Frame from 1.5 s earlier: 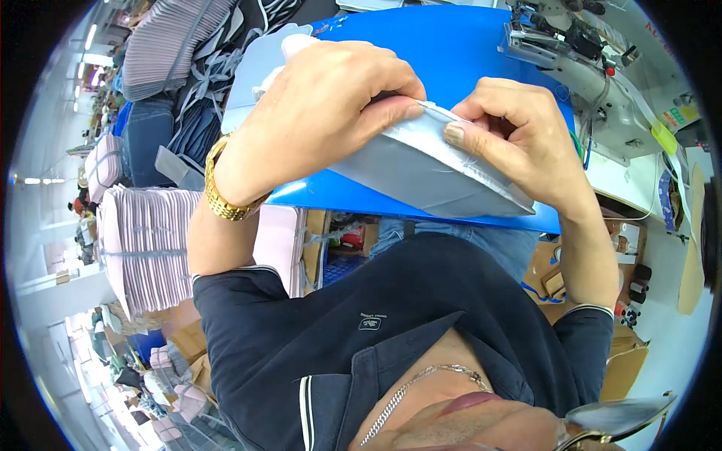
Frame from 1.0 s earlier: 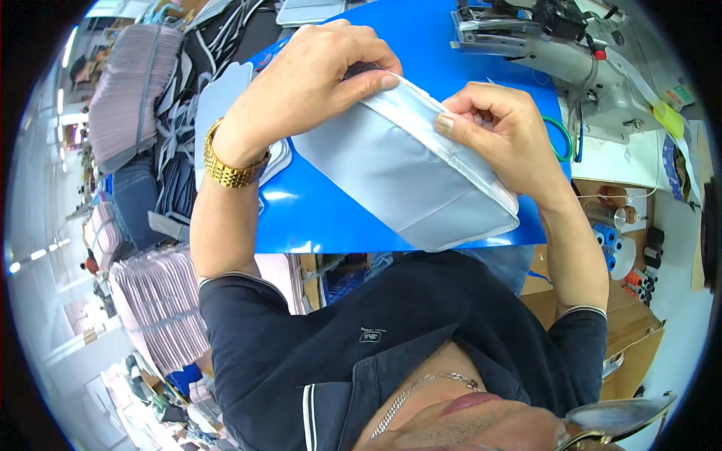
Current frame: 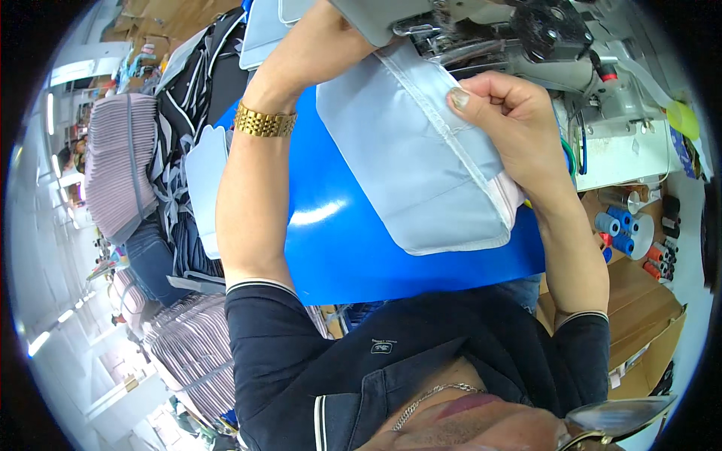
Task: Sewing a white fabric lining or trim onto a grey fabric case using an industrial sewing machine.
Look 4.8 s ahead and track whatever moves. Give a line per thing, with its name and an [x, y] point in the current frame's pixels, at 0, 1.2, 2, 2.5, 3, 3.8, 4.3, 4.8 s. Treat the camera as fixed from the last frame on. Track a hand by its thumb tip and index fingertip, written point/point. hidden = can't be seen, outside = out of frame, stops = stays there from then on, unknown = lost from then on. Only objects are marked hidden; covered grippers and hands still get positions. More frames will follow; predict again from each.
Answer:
grey fabric zip case with white trim: [415, 152] [377, 93] [379, 92] [365, 68] [342, 109] [399, 154] [371, 100] [363, 94]
left hand: [384, 27]/[405, 7] [407, 146]/[405, 120] [410, 158]/[427, 123] [419, 101]/[431, 79] [431, 84]/[425, 66] [483, 243]/[466, 200] [449, 125]/[442, 109] [381, 128]/[408, 90]
right hand: [450, 99]/[444, 100] [423, 133]/[443, 122] [405, 141]/[416, 160] [397, 109]/[404, 128] [406, 98]/[407, 125] [449, 215]/[452, 226] [432, 131]/[427, 157] [408, 98]/[435, 123]

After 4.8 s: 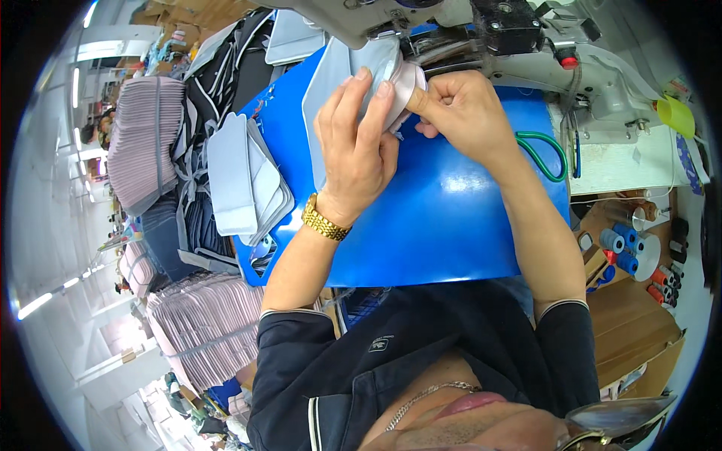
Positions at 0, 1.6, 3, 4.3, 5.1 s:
grey fabric zip case with white trim: [359, 90] [414, 167] [407, 139] [367, 90] [357, 75]
left hand: [375, 120]/[392, 86] [456, 253]/[468, 208] [428, 201]/[441, 178] [379, 124]/[400, 91] [392, 116]/[418, 85]
right hand: [398, 94]/[425, 118] [430, 126]/[430, 100] [427, 125]/[420, 93] [410, 130]/[407, 137] [390, 102]/[378, 126]

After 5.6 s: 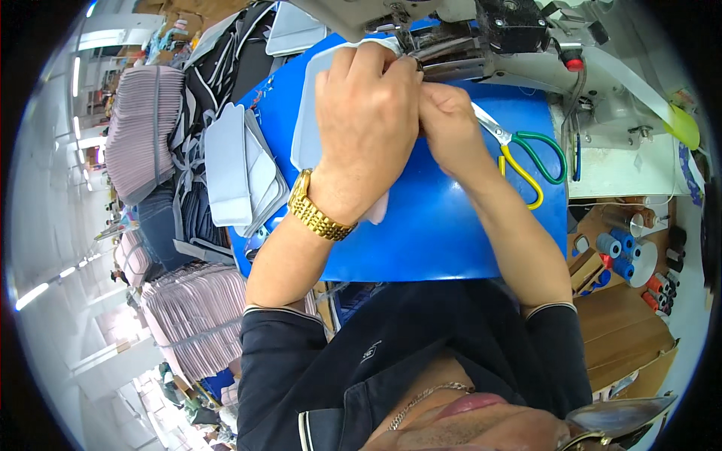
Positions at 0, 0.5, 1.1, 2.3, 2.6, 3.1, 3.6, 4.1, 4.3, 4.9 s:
grey fabric zip case with white trim: [344, 118] [400, 157] [381, 115] [354, 94] [363, 82] [360, 84] [339, 111] [404, 184] [405, 184] [413, 166]
left hand: [411, 79]/[411, 65] [415, 110]/[412, 81] [403, 107]/[410, 77] [387, 120]/[405, 77] [352, 105]/[380, 71] [403, 119]/[418, 94] [418, 73]/[417, 64] [399, 77]/[400, 51] [396, 67]/[381, 39] [376, 37]/[379, 23]
right hand: [406, 85]/[396, 119] [426, 140]/[446, 149] [428, 114]/[454, 122] [402, 86]/[439, 115] [399, 111]/[411, 139] [391, 119]/[389, 145] [398, 93]/[387, 118] [418, 84]/[426, 117] [425, 98]/[433, 132] [410, 87]/[440, 115]

